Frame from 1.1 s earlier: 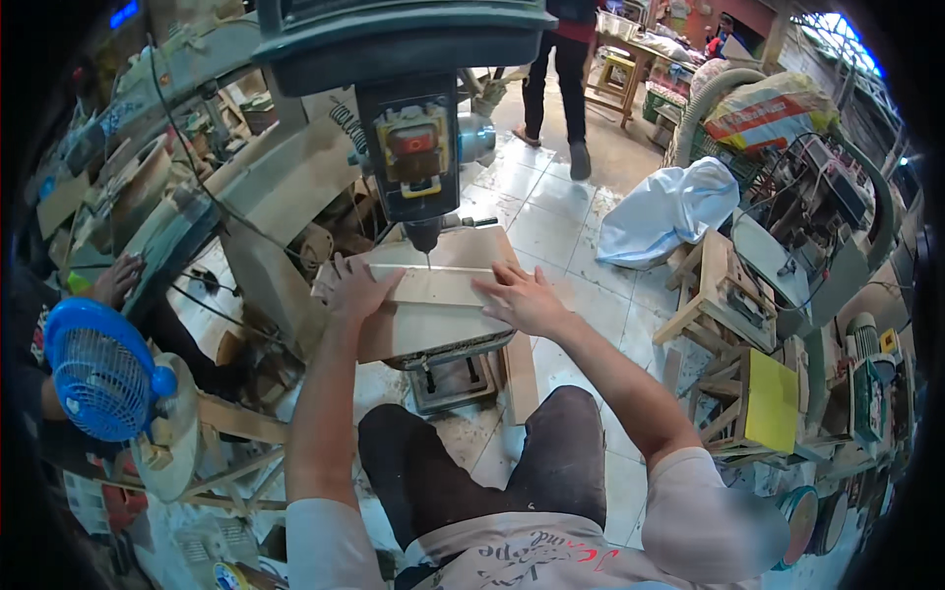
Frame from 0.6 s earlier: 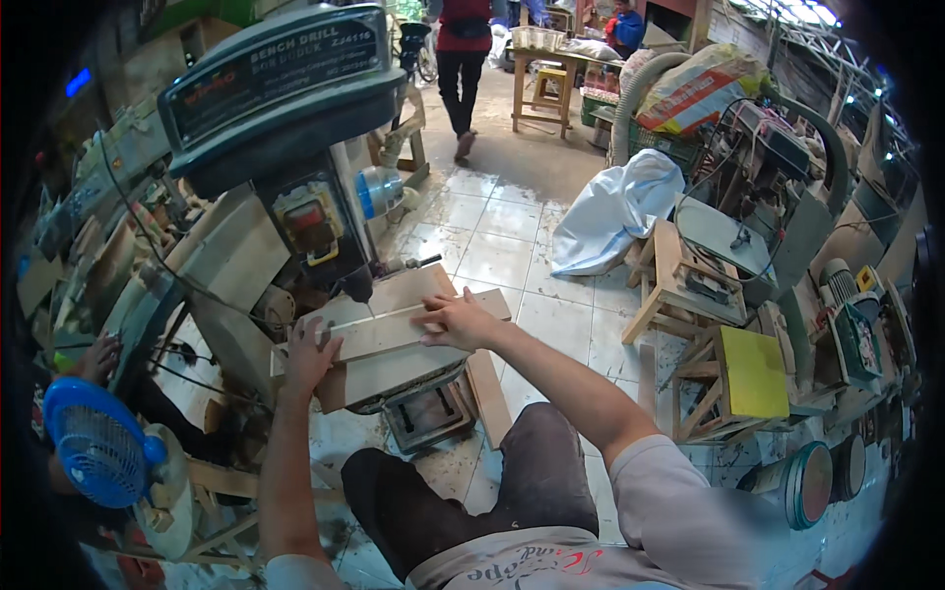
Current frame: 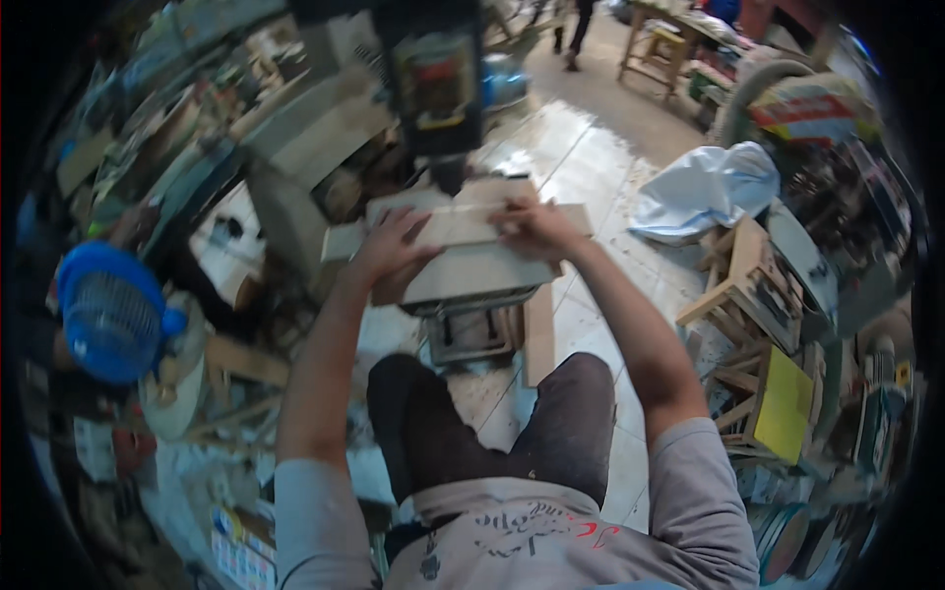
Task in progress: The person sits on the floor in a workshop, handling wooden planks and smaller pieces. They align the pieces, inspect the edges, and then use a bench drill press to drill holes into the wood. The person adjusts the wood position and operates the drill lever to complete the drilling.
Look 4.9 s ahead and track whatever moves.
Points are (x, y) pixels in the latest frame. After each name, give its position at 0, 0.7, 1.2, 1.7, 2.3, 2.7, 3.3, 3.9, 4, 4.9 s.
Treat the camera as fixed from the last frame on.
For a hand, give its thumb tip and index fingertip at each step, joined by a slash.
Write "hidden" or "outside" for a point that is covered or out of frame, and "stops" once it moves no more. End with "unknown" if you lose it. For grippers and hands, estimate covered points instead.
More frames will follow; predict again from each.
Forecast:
left hand: (434, 252)/(425, 215) (451, 238)/(434, 200) (448, 240)/(430, 202) (443, 240)/(428, 201) (451, 241)/(435, 202) (440, 241)/(425, 202) (440, 241)/(426, 203) (438, 239)/(424, 202) (447, 240)/(430, 202) (464, 233)/(444, 195)
right hand: (505, 245)/(492, 223) (510, 226)/(497, 207) (504, 229)/(489, 211) (507, 219)/(506, 191) outside outside outside outside outside outside

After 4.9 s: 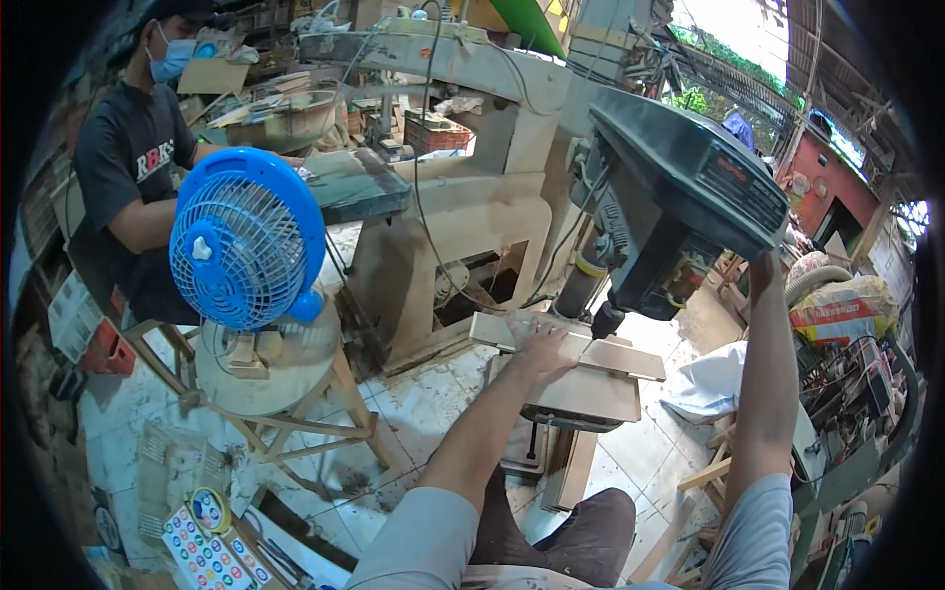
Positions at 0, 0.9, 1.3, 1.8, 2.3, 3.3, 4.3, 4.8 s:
drill press feed lever with black grip: hidden hidden (727, 220) (726, 236) (749, 233) (756, 246) (733, 338) (713, 360)
right hand: (774, 204)/(761, 195) (778, 199)/(765, 189) (776, 186)/(760, 181) (791, 203)/(779, 206) (794, 220)/(781, 224) (801, 243)/(785, 246) (772, 344)/(756, 346) (742, 381)/(730, 381)

